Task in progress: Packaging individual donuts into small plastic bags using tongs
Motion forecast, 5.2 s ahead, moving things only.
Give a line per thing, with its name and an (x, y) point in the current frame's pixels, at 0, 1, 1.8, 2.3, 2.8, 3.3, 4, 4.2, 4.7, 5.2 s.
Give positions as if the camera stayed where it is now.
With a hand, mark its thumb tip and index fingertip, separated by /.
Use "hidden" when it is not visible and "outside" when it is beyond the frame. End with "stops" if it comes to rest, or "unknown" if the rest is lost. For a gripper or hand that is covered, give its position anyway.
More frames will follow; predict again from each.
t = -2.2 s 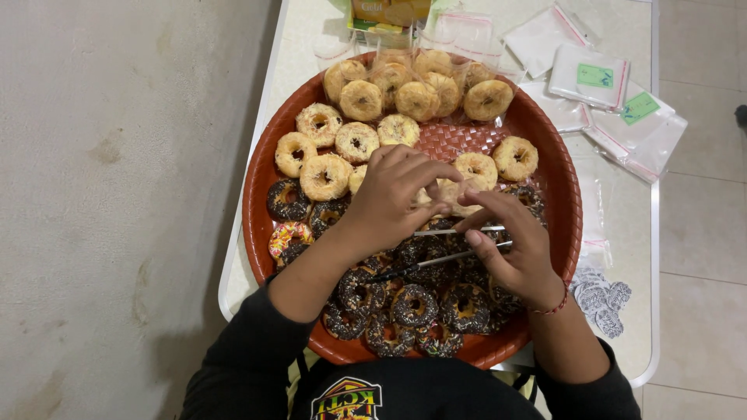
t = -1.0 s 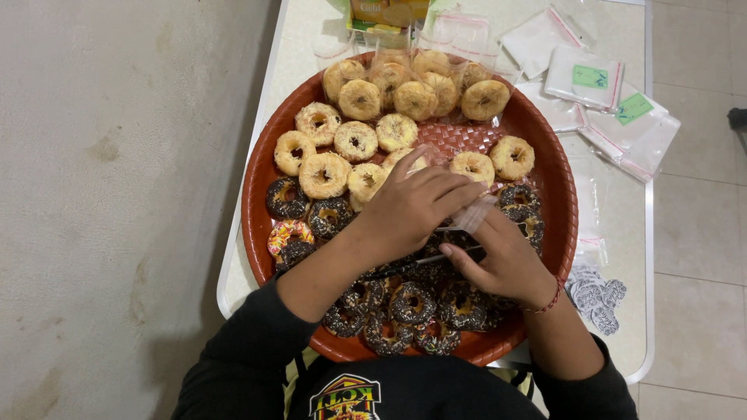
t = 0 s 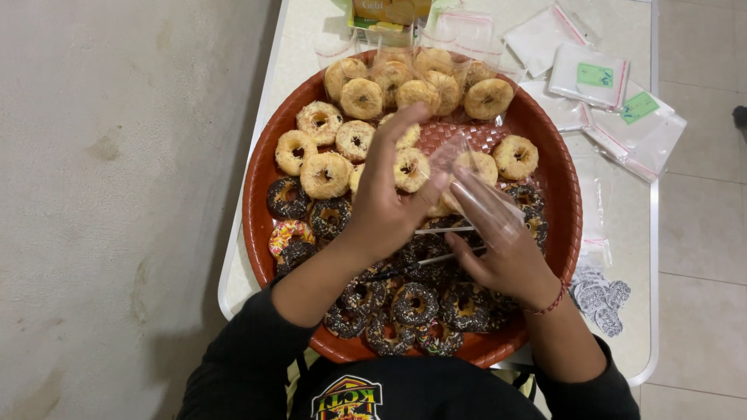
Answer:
metal tongs with black tips: (441, 245) (441, 245) (432, 244) (523, 189) (540, 180) (525, 180) (523, 186) (524, 190) (470, 204) (472, 204)
small clear plastic bag: (476, 190) (378, 134) (337, 126) (328, 119) (326, 121) (327, 117) (328, 117) (330, 115) (369, 123) (381, 128)
pale yellow donut: (460, 196) (460, 196) (460, 196) (460, 196) (460, 196) (460, 196) (460, 196) (460, 193) (421, 167) (420, 167)
left hand: (444, 173)/(423, 111) (354, 121)/(351, 92) (313, 118)/(309, 85) (305, 117)/(303, 86) (300, 116)/(299, 86) (305, 115)/(305, 87) (306, 114)/(305, 86) (306, 112)/(309, 84) (345, 115)/(339, 94) (360, 124)/(356, 94)
right hand: (444, 235)/(452, 187) (496, 215)/(488, 204) (461, 261)/(455, 225) (548, 208)/(570, 201) (574, 189)/(601, 174) (553, 183)/(562, 163) (548, 210)/(552, 173) (541, 211)/(553, 174) (494, 231)/(501, 207) (491, 231)/(492, 205)

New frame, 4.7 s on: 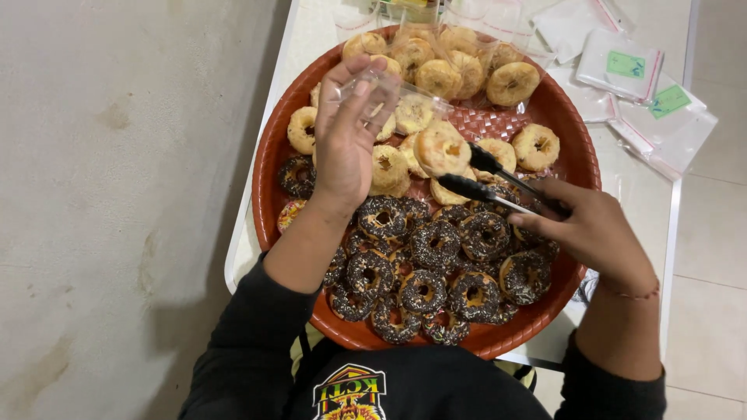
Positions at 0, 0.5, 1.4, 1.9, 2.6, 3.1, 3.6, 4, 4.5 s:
metal tongs with black tips: (504, 189) (500, 188) (502, 191) (497, 180) (495, 174) stops
small clear plastic bag: (394, 100) (407, 106) (409, 110) (412, 108) (422, 111) (421, 108) (414, 106) (417, 106) (425, 108)
pale yellow donut: (442, 150) (441, 151) (443, 148) (435, 140) (440, 129) (437, 125) (427, 122) stops
left hand: (370, 89)/(365, 67) (385, 101)/(382, 69) (401, 120)/(402, 66) (400, 114)/(393, 72) (426, 134)/(427, 85) (436, 135)/(421, 95) (428, 124)/(412, 86) (440, 133)/(417, 97) (438, 135)/(413, 91)
right hand: (514, 221)/(521, 197) (510, 221)/(511, 194) (511, 221)/(513, 198) (497, 214)/(514, 189) (498, 207)/(520, 188) (492, 202)/(518, 174) stops

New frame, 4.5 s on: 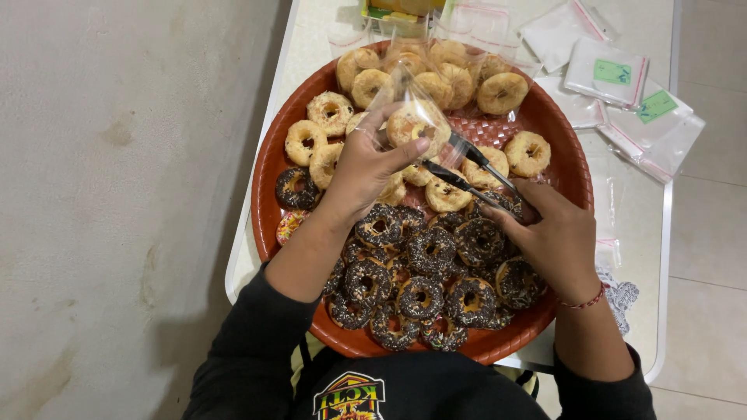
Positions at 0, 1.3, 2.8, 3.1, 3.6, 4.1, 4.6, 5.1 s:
metal tongs with black tips: (481, 178) (478, 178) (464, 246) stops
small clear plastic bag: (414, 119) (420, 125) (414, 125) (436, 137) (453, 147) (486, 105) (478, 100) (478, 101)
pale yellow donut: (418, 129) (416, 125) (406, 116) (426, 131) (442, 148) (485, 112) (475, 109) (474, 107)
left hand: (427, 145)/(403, 103) (438, 160)/(413, 111) (423, 145)/(388, 93) (433, 167)/(384, 91) (459, 186)/(408, 104) (417, 131)/(380, 86) (408, 131)/(380, 88) (406, 127)/(387, 86)
right hand: (483, 209)/(509, 179) (484, 205)/(506, 178) (487, 229)/(491, 192) (487, 210)/(499, 163) (477, 164)/(472, 159) (502, 95)/(496, 106) (482, 86)/(499, 57) (659, 146)/(661, 142)

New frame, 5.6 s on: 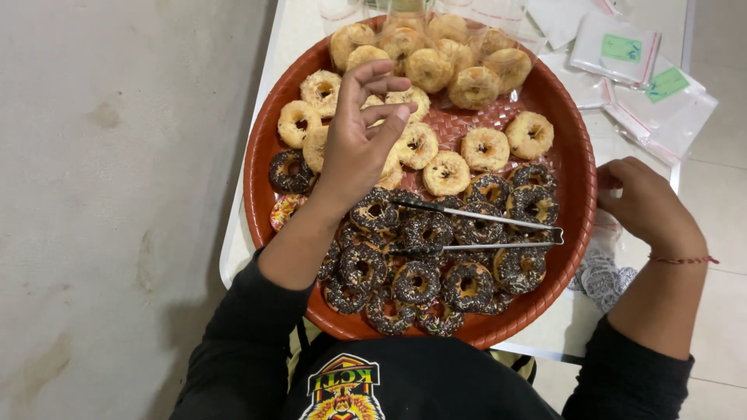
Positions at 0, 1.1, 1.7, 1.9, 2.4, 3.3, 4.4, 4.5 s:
small clear plastic bag: (605, 216) (497, 147) (480, 144) (487, 144) (467, 142) (437, 95) (443, 105) (442, 105)
left hand: (407, 109)/(391, 69) (500, 195)/(492, 166) (472, 168)/(465, 165) (480, 179)/(468, 170) (474, 168)/(452, 166) (430, 113)/(433, 122) (451, 125)/(440, 138) (449, 126)/(440, 139)
right hand: (599, 194)/(595, 195) (490, 176)/(503, 169) (503, 166)/(524, 131) (497, 174)/(511, 137) (499, 173)/(505, 164) (623, 186)/(603, 172) (475, 193)/(470, 164) (469, 188)/(473, 154)

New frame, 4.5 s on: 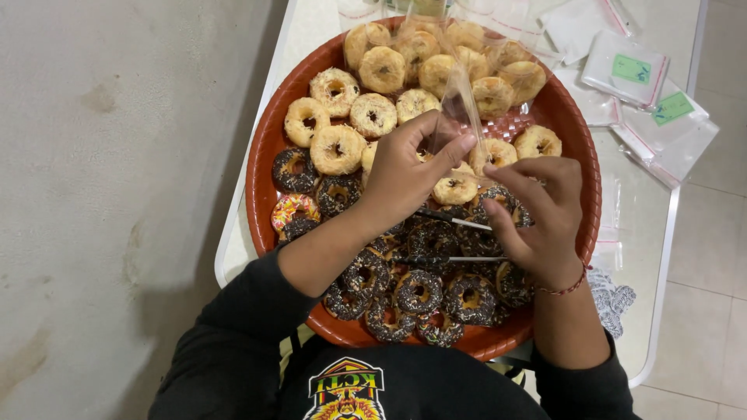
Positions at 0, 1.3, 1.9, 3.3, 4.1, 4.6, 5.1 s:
small clear plastic bag: (463, 117) (497, 141) (494, 160) (498, 180) (494, 190) (496, 200) (514, 166)
left hand: (469, 138)/(457, 151) (474, 169)/(469, 167) (476, 172)/(472, 165) (469, 175)/(496, 156) (451, 180)/(489, 164) (468, 179)/(504, 169) (479, 156)/(445, 93)
right hand: (482, 202)/(489, 167) (541, 174)/(582, 141) (491, 178)/(501, 160) (459, 215)/(462, 175) (450, 233)/(447, 198) (441, 241)/(444, 205) (464, 231)/(503, 149)

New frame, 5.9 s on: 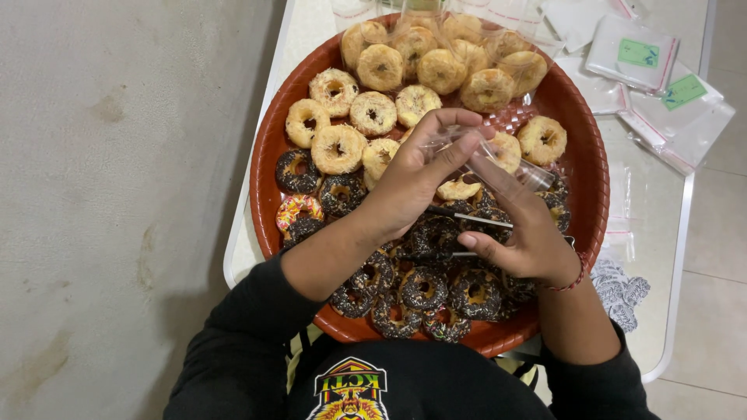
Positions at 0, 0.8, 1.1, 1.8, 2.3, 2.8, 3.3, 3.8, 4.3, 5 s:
metal tongs with black tips: (474, 236) (473, 236) (474, 236) (481, 186) (468, 173) (461, 184) (516, 141) (493, 125) (492, 124) (538, 152)
small clear plastic bag: (484, 161) (419, 100) (389, 86) (390, 87) (391, 87) (390, 89) (393, 88) (392, 87) (389, 87) (384, 77)
pale yellow donut: (418, 105) (418, 105) (418, 105) (418, 105) (418, 105) (418, 105) (418, 105) (418, 105) (418, 105) (450, 116)
left hand: (475, 142)/(481, 125) (400, 88)/(399, 70) (369, 78)/(369, 63) (365, 81)/(367, 61) (371, 83)/(371, 57) (370, 84)/(367, 60) (372, 85)/(369, 59) (369, 83)/(368, 60) (368, 82)/(367, 59) (360, 71)/(355, 51)
right hand: (462, 237)/(474, 158) (494, 264)/(494, 221) (495, 262)/(493, 224) (507, 223)/(516, 183) (492, 203)/(501, 165) (488, 208)/(494, 173) (537, 158)/(550, 141) (518, 142)/(526, 112) (519, 137)/(521, 114) (566, 176)/(569, 149)

